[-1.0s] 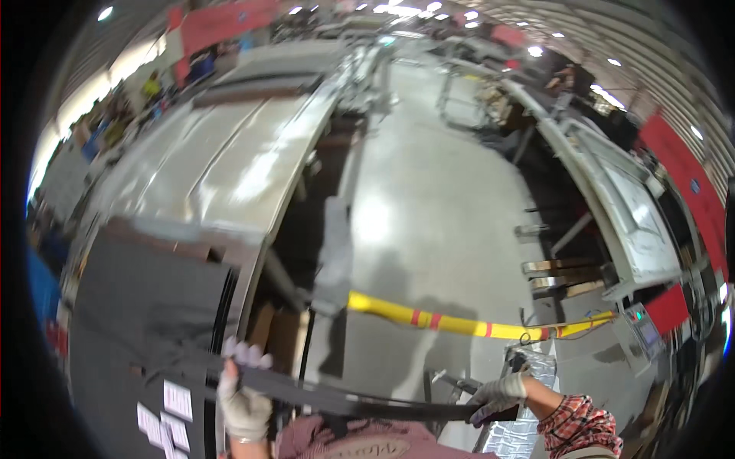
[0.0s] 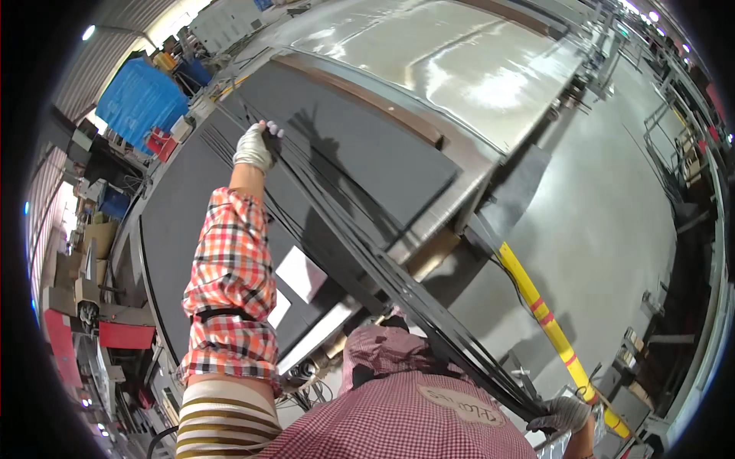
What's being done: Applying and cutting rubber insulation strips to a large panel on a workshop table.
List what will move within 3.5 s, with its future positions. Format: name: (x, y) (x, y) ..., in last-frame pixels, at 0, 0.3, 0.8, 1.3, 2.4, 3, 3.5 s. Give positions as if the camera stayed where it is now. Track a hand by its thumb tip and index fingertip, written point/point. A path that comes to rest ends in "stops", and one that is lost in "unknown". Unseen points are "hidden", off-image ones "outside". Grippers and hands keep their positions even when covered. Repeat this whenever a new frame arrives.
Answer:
bundle of black rubber strips: (367, 258) (319, 169) (336, 168) (334, 177) (325, 161) (300, 146) (297, 146)
left hand: (266, 121)/(266, 124) (264, 112)/(269, 112) (269, 121)/(256, 125) (334, 177)/(338, 147) (357, 197)/(362, 173) (362, 199)/(359, 172) (362, 200)/(359, 176)
right hand: (532, 429)/(532, 425) (495, 350)/(494, 351) (434, 269)/(433, 271) (427, 256)/(431, 267) (404, 234)/(405, 243) (393, 226)/(392, 235) (391, 224)/(393, 235)

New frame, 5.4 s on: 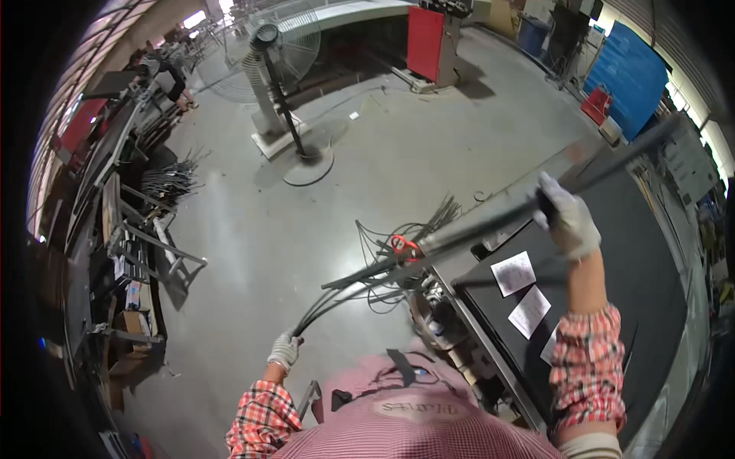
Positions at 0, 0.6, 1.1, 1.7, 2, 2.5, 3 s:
left hand: (300, 340)/(304, 335) (325, 217)/(319, 196) (186, 165)/(190, 165) (125, 185)/(127, 188) (113, 164)/(113, 166) (89, 196)/(86, 203) (94, 183)/(95, 188)
right hand: (548, 190)/(538, 176) (526, 126)/(520, 132) (284, 177)/(292, 184) (180, 126)/(182, 129) (196, 138)/(198, 143) (154, 122)/(155, 125) (124, 139)/(122, 141)

